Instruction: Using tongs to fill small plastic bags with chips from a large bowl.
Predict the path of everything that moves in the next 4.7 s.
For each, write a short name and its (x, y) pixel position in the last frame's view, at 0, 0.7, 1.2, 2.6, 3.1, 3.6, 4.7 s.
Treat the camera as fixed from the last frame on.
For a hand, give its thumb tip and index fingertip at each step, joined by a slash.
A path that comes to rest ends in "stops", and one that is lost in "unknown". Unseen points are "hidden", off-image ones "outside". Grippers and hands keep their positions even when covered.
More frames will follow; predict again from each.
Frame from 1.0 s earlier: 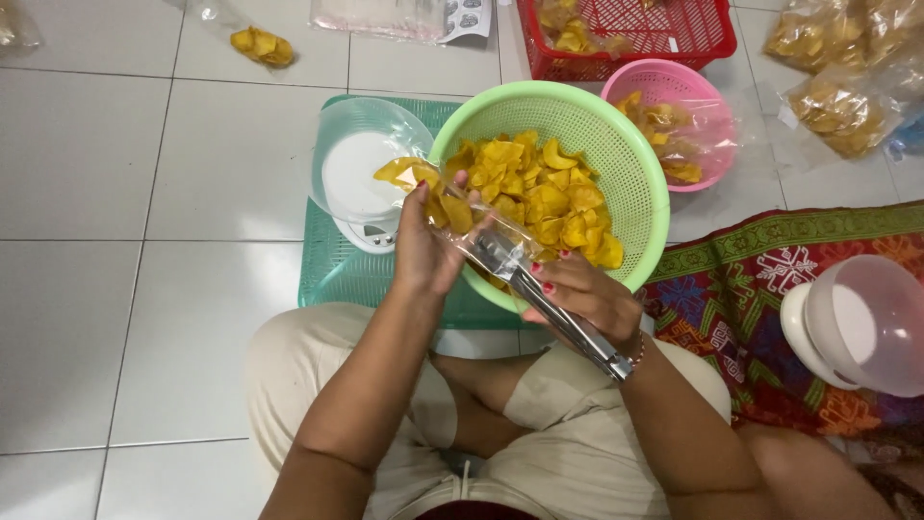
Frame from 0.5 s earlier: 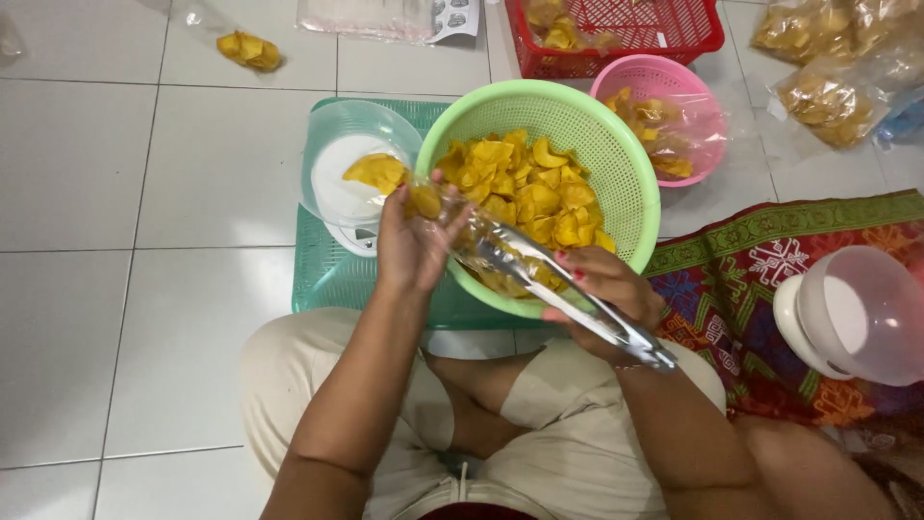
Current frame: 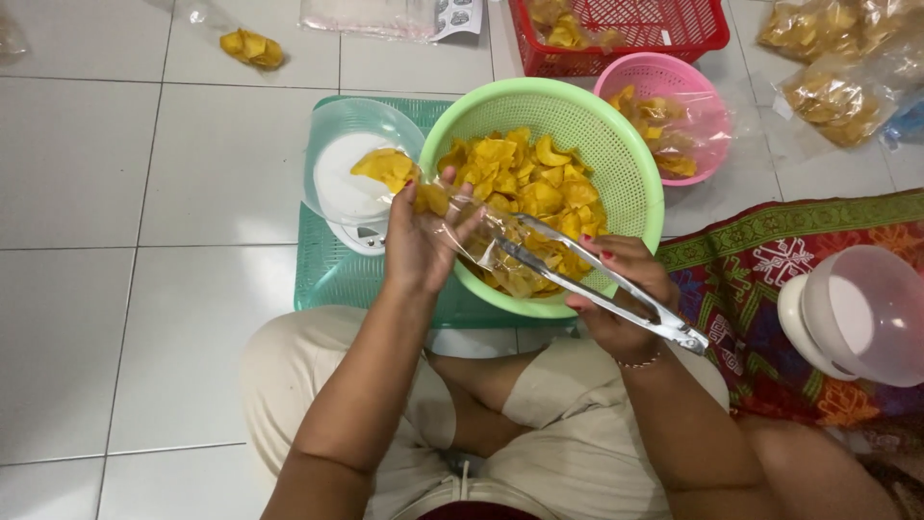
metal tongs: (599, 283) (617, 335) (711, 256) (630, 203) (646, 197) (629, 223) (561, 288)
small clear plastic bag of chips: (427, 199) (409, 196) (412, 199) (412, 198) (410, 198) (406, 199) (437, 206)
left hand: (407, 181)/(432, 175) (365, 173)/(396, 159) (367, 174)/(394, 164) (372, 176)/(396, 169) (372, 178)/(394, 170) (368, 180)/(391, 171) (410, 188)/(438, 167)
right hand: (557, 300)/(597, 263) (573, 360)/(614, 320) (675, 258)/(694, 244) (598, 203)/(613, 191) (615, 196)/(633, 180) (587, 229)/(604, 208) (530, 297)/(553, 273)

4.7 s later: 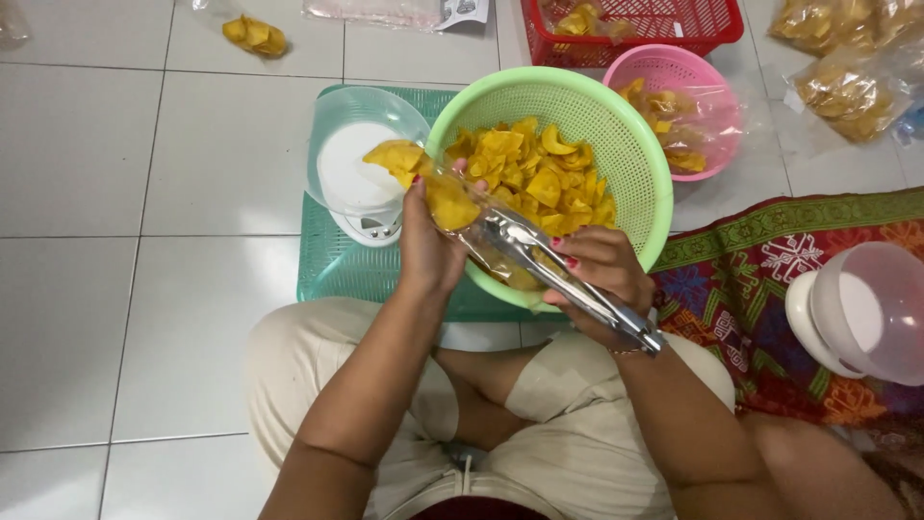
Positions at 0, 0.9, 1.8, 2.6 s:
metal tongs: (569, 282) (560, 289) (583, 290) (621, 282)
small clear plastic bag of chips: (442, 196) (443, 186) (424, 180) (422, 186)
tongful of yellow chips: (453, 207) (461, 201) (414, 164) (408, 175)
left hand: (415, 177)/(443, 156) (446, 182)/(454, 164) (410, 167)/(428, 154) (375, 161)/(410, 147)
right hand: (536, 290)/(561, 266) (536, 308)/(562, 277) (547, 310)/(580, 276) (583, 310)/(619, 260)

